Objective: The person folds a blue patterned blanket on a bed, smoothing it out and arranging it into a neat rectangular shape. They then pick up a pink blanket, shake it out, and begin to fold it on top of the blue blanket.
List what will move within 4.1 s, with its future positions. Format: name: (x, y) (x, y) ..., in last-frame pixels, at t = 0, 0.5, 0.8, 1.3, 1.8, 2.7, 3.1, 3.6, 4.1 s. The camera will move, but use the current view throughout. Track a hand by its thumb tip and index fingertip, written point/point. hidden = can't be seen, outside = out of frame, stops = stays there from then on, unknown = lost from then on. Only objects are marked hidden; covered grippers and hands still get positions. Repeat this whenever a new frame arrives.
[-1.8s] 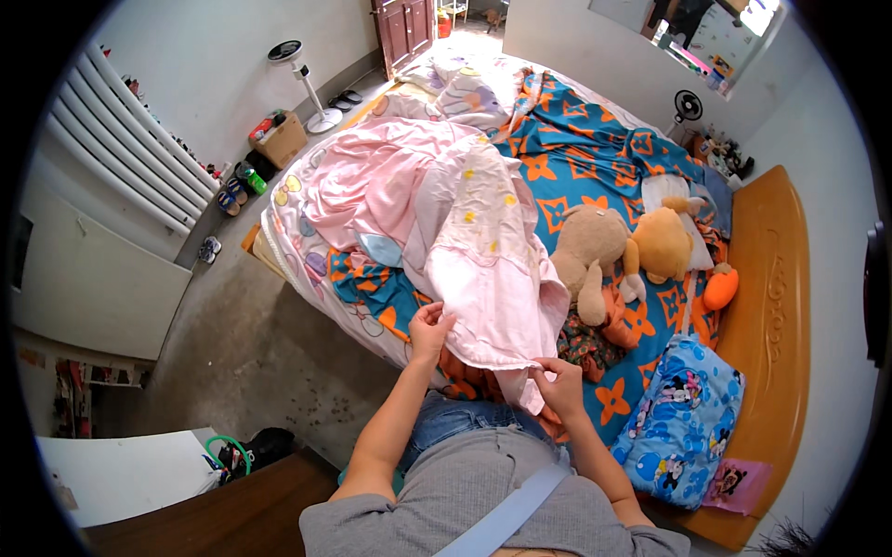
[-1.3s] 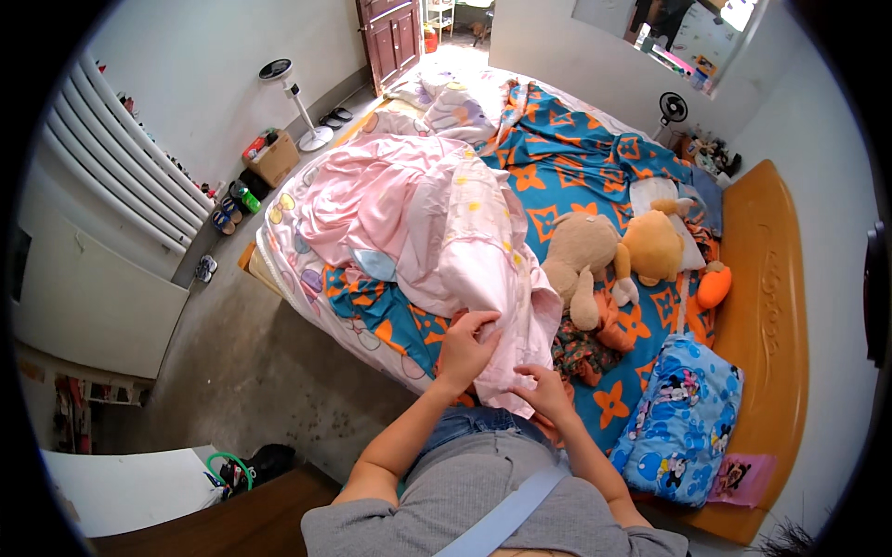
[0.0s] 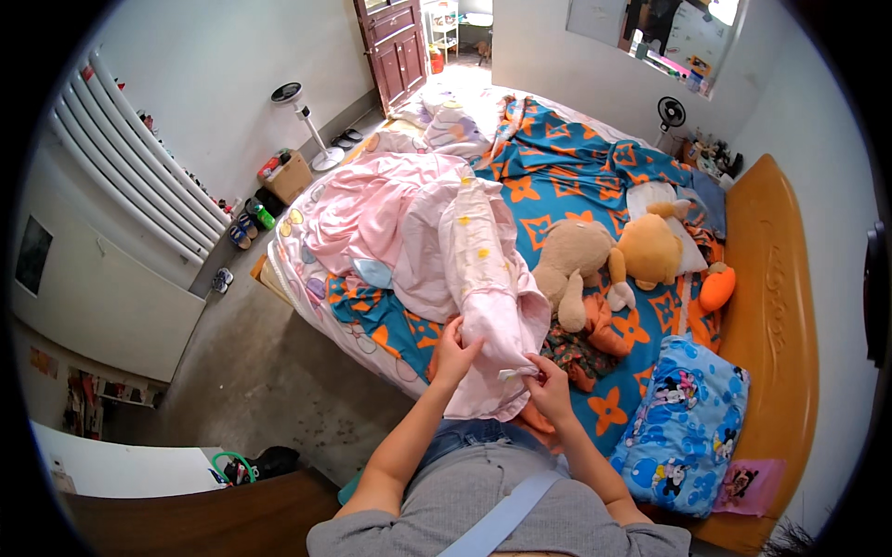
pale pink quilted blanket: (471, 272) (479, 268) (478, 263) (482, 258) (490, 260) (565, 249) (582, 240) (545, 262) (539, 264)
left hand: (482, 337)/(468, 317) (502, 342)/(501, 326) (526, 351)/(529, 337) (491, 332)/(511, 314) (480, 312)/(493, 313) (600, 228)/(613, 224) (630, 214)/(643, 210) (587, 259)/(598, 254) (537, 307)/(554, 288)
right hand: (524, 377)/(525, 356) (517, 389)/(531, 349) (517, 375)/(533, 341) (535, 374)/(527, 360) (550, 373)/(538, 359) (684, 298)/(683, 279) (700, 279)/(702, 262) (658, 301)/(659, 291) (630, 314)/(647, 306)

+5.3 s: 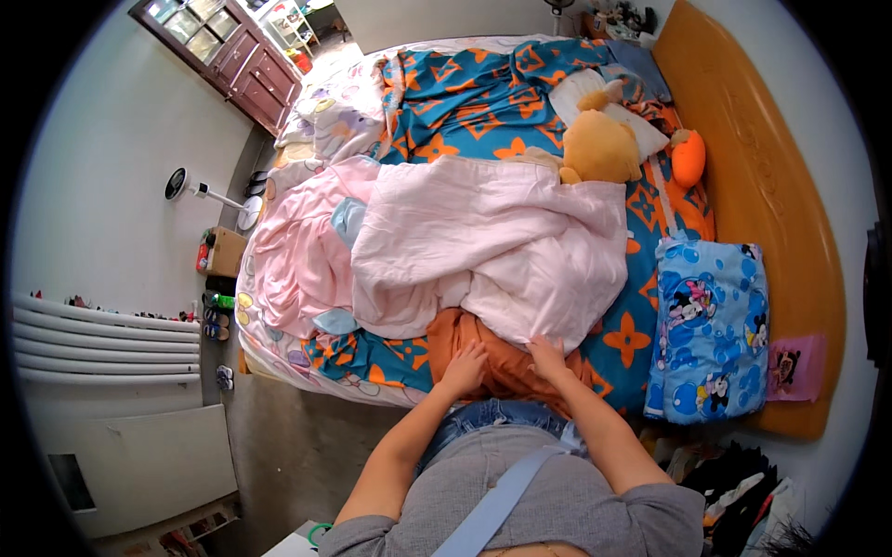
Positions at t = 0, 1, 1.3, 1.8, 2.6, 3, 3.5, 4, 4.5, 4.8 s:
pale pink quilted blanket: (488, 248) (481, 246) (486, 252) (481, 258) (474, 265) (472, 264) (469, 270) (473, 274) (468, 297) (468, 285)
left hand: (481, 372)/(486, 353) (501, 344)/(507, 315) (505, 335)/(512, 324) (494, 346)/(495, 339) (503, 332)/(499, 325) (495, 339)/(497, 330) (497, 365)/(490, 330) (497, 348)/(504, 340) (485, 381)/(494, 372) (475, 339)/(474, 327)
right hand: (530, 366)/(527, 349) (536, 330)/(530, 324) (554, 346)/(546, 341) (559, 338)/(553, 327) (522, 359)/(514, 338) (533, 354)/(530, 349) (531, 350)/(527, 344) (543, 356)/(546, 350) (543, 365)/(548, 348) (508, 408)/(512, 367)

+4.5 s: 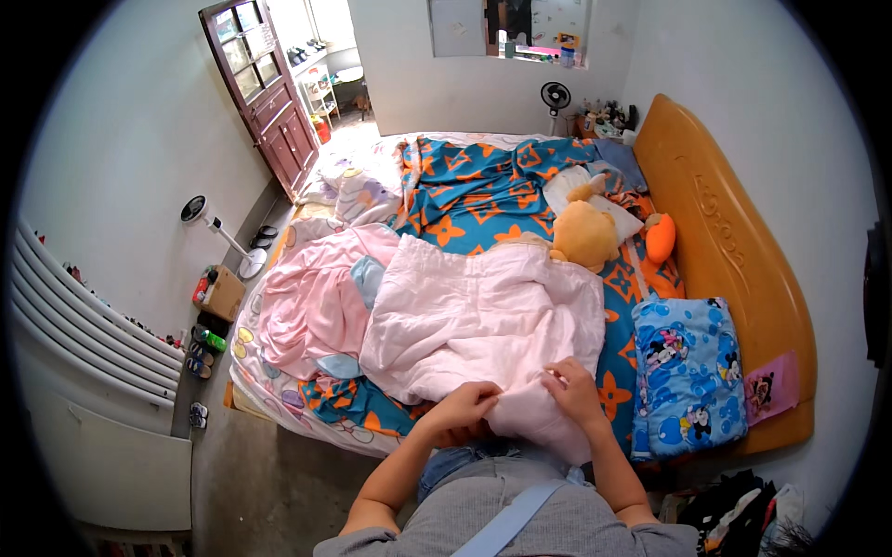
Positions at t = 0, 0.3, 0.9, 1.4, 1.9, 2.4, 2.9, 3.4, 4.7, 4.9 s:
pale pink quilted blanket: (484, 327) (484, 317) (482, 313) (480, 310) (487, 310) (493, 312) (497, 314) (493, 320) (503, 326) (503, 326)
left hand: (494, 402)/(502, 396) (485, 369)/(484, 359) (477, 357)/(476, 351) (508, 394)/(501, 370) (505, 384)/(511, 371) (510, 385)/(517, 371) (531, 408)/(528, 399) (501, 417)/(502, 411) (529, 445)/(524, 405) (541, 441)/(532, 388)
right hand: (546, 382)/(549, 368) (516, 422)/(522, 379) (525, 366)/(522, 365) (559, 307)/(547, 311) (576, 306)/(566, 309) (562, 337)/(563, 338) (539, 413)/(536, 400) (584, 376)/(582, 368) stops

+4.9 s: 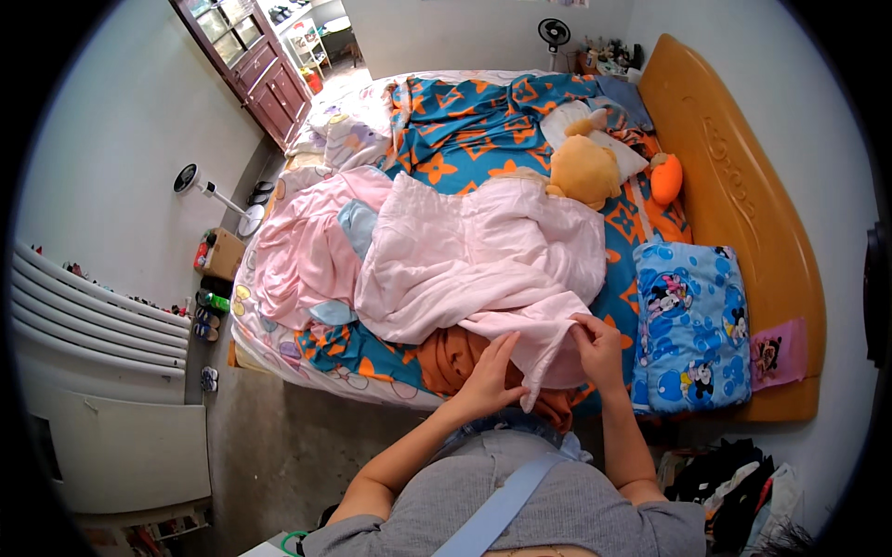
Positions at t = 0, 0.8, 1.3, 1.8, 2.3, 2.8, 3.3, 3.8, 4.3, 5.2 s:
pale pink quilted blanket: (482, 265) (481, 269) (481, 278) (482, 279) (475, 283) (475, 280) (474, 283) (474, 272) (517, 272) (504, 284)
left hand: (526, 391)/(515, 332) (462, 333)/(466, 326) (504, 372)/(506, 365) (512, 369)/(508, 365) (450, 365)/(447, 344) (429, 359)/(423, 351) (437, 348)/(427, 352) (417, 295)/(390, 279) (565, 317)/(583, 310) (428, 332)/(427, 335)
right hand: (573, 327)/(572, 319) (598, 327)/(593, 322) (623, 333)/(617, 326) (525, 384)/(524, 359) (512, 386)/(503, 375) (524, 386)/(518, 383) (521, 384)/(516, 384) (525, 385)/(518, 384) (543, 396)/(535, 392) (525, 392)/(521, 393)

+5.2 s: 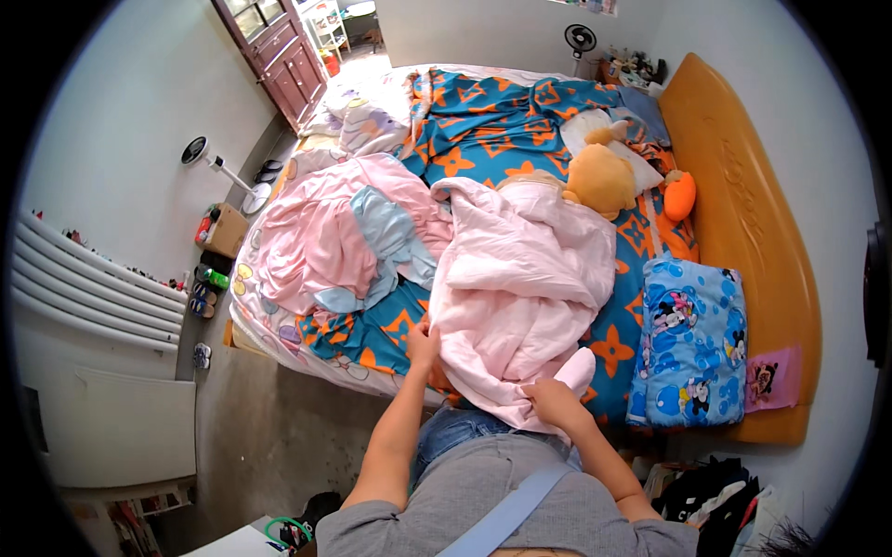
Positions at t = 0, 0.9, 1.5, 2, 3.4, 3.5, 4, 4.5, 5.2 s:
pale pink quilted blanket: (519, 285) (502, 298) (515, 294) (504, 306) (494, 313) (496, 313) (504, 310) (505, 308) (494, 301)
left hand: (437, 327)/(435, 331) (419, 413)/(416, 410) (455, 415)/(447, 416) (420, 424)/(418, 411) (410, 449)/(412, 443) (414, 448)/(415, 444) (398, 392)/(390, 387) (418, 411)/(419, 413) (360, 399)/(363, 391)
right hand: (532, 395)/(527, 396) (529, 411)/(528, 409) (473, 392)/(480, 372) (441, 400)/(449, 396) (421, 414)/(428, 389) (429, 412)/(432, 388) (408, 423)/(402, 401) (402, 436)/(393, 422) (455, 356)/(463, 338)

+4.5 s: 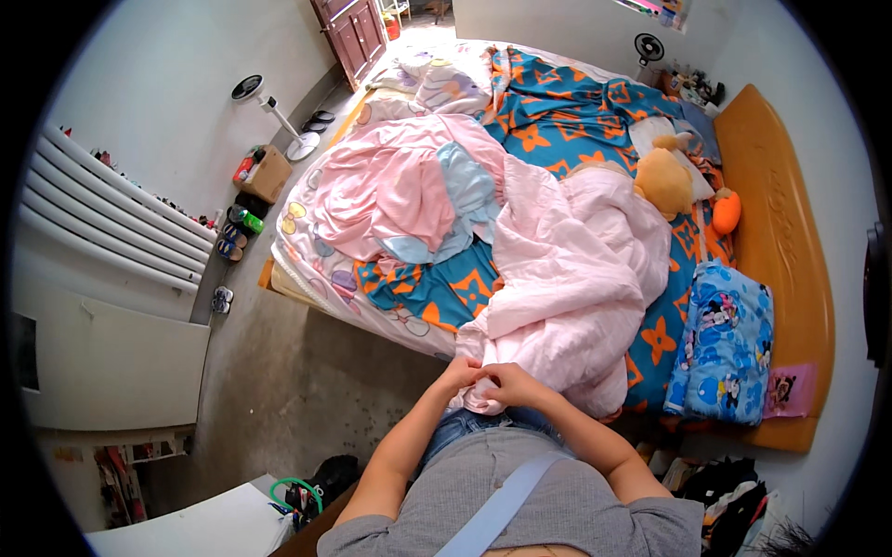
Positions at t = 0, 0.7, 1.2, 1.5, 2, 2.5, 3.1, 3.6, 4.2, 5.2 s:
pale pink quilted blanket: (574, 281) (563, 273) (549, 270) (529, 264) (464, 209) (421, 140) (444, 189) (457, 200) stops
left hand: (489, 371)/(488, 374) (446, 349)/(448, 342) (435, 321)/(432, 320) (407, 280)/(395, 276) (325, 162)/(323, 159) (288, 50)/(285, 48) (337, 118)/(341, 118) (378, 264)/(384, 243) (389, 300)/(398, 288) (380, 291)/(384, 289)
right hand: (484, 393)/(475, 378) (530, 319)/(538, 304) (533, 272)/(534, 272) (539, 222)/(534, 220) (512, 129)/(511, 122) (463, 58)/(469, 50) (450, 112)/(465, 106) (444, 223)/(454, 218) (442, 291)/(451, 285) (434, 316)/(443, 308)

